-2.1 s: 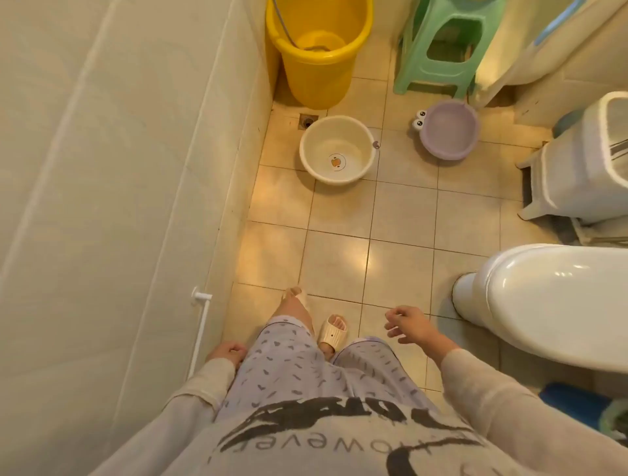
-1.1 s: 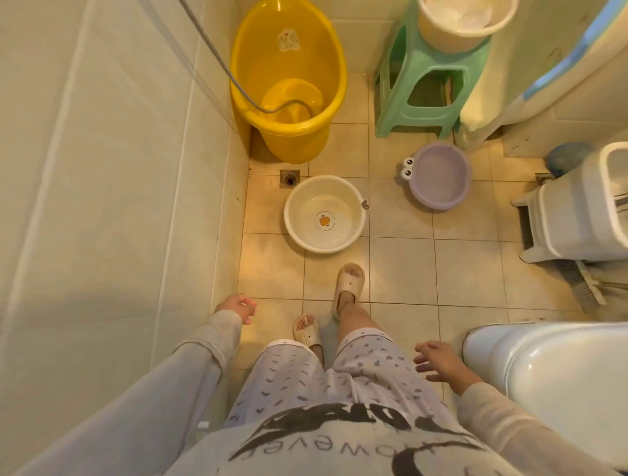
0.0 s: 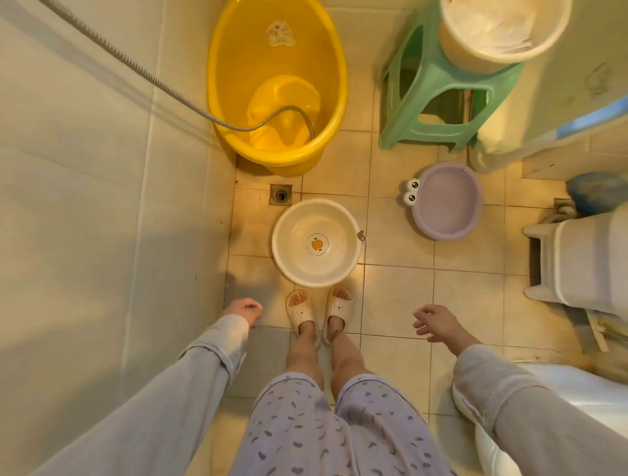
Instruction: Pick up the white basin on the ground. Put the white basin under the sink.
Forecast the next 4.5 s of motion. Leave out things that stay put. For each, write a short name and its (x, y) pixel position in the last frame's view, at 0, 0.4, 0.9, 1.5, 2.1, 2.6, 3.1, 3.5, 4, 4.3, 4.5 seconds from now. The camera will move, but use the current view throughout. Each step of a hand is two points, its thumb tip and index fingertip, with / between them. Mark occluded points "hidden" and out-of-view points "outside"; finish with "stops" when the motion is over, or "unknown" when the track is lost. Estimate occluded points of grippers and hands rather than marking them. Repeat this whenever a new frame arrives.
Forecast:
white basin with duck print: (317, 242) (317, 242) (316, 238) (319, 254) (335, 272) (376, 274) (399, 360) outside outside outside outside
left hand: (257, 311)/(263, 312) (273, 270)/(277, 270) (283, 255)/(275, 255) (274, 269)/(269, 269) (257, 286)/(252, 287) (284, 260)/(288, 262) (361, 267)/(365, 262) (423, 402)/(435, 405) outside outside outside
right hand: (417, 314)/(413, 318) (377, 266)/(376, 270) (357, 257)/(368, 253) (363, 275)/(368, 268) (411, 300)/(413, 286) (460, 323)/(466, 303) (405, 459)/(418, 448) outside outside outside outside

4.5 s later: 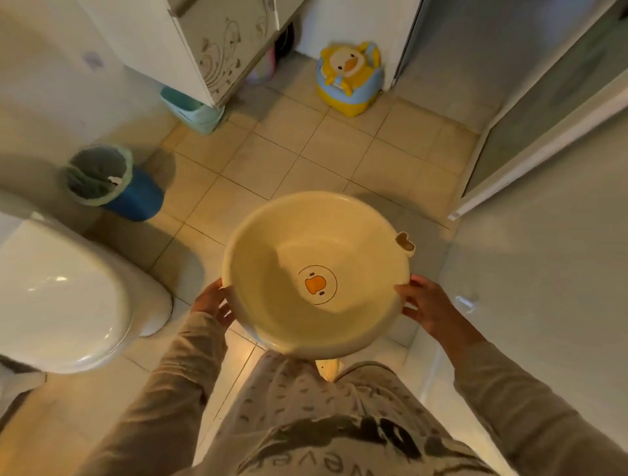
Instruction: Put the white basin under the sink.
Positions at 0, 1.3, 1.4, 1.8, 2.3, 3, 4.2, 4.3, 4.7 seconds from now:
white basin with duck print: (316, 275) (392, 91) (394, 83) (387, 48) (368, 24) (342, 65) (259, 103) (260, 102) (262, 108)
left hand: (231, 285)/(232, 282) (328, 101)/(332, 94) (334, 100)/(338, 95) (343, 73)/(345, 65) (327, 48)/(323, 50) (329, 90)/(324, 98) (254, 124)/(252, 127) (257, 122)/(253, 127) (314, 123)/(317, 123)
right hand: (394, 288)/(393, 275) (454, 83)/(450, 83) (456, 68)/(450, 67) (438, 26)/(430, 25) outside (368, 37)/(361, 39) (283, 89)/(280, 85) (282, 88)/(281, 89) (342, 95)/(341, 98)

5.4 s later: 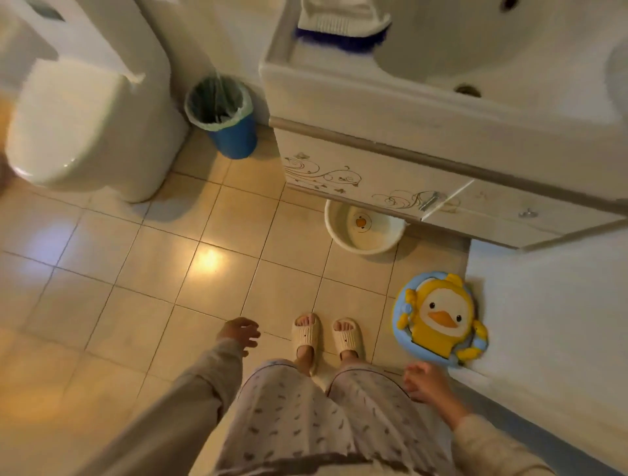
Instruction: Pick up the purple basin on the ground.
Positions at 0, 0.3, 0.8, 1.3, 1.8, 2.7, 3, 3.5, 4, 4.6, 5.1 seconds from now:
left hand: (255, 332)/(259, 330) (247, 370)/(253, 363) outside (144, 468)/(151, 461) (31, 417)/(40, 406) outside outside outside outside outside outside
right hand: (409, 375)/(404, 372) (426, 340)/(430, 346) (306, 306)/(301, 308) (231, 292)/(231, 293) (152, 261)/(155, 262) outside outside outside outside outside outside

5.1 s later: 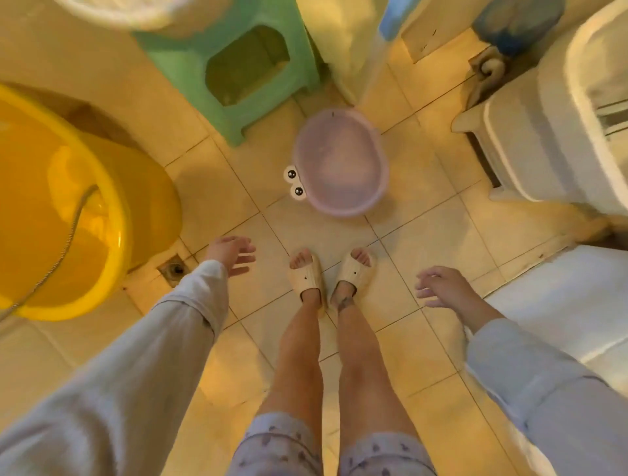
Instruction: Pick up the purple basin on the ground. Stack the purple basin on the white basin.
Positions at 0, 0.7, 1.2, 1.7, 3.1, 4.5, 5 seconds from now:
purple basin with cartoon eyes: (339, 163) (342, 161) (347, 214) (351, 277) outside outside outside
left hand: (248, 243)/(253, 243) (322, 295)/(319, 297) (282, 229)/(283, 230) (226, 302)/(226, 289) outside unknown
right hand: (424, 279)/(416, 278) (374, 202)/(383, 192) (412, 258)/(416, 240) (479, 387)/(481, 342) outside outside outside

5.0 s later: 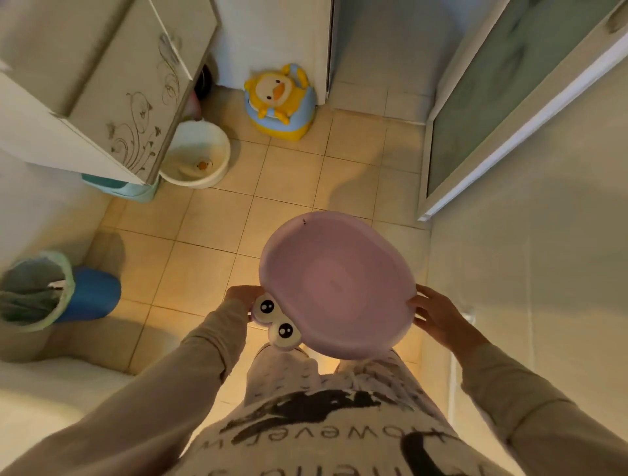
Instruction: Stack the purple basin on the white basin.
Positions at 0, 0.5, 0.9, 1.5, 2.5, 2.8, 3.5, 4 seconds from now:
purple basin with cartoon eyes: (337, 285) (335, 190) (305, 132) (255, 87) (251, 103) (237, 128) (199, 151) (195, 151)
left hand: (269, 292)/(266, 296) (277, 228)/(275, 227) (254, 164)/(248, 164) (215, 126)/(212, 122) (246, 137)/(252, 141) (233, 154)/(237, 169) (194, 175)/(193, 174) (196, 172)/(186, 180)
right hand: (406, 305)/(401, 285) (396, 170)/(386, 165) (360, 113)/(353, 110) (301, 62)/(292, 63) (262, 71)/(256, 70) (246, 99)/(243, 96) (213, 133)/(208, 128) (217, 131)/(212, 127)

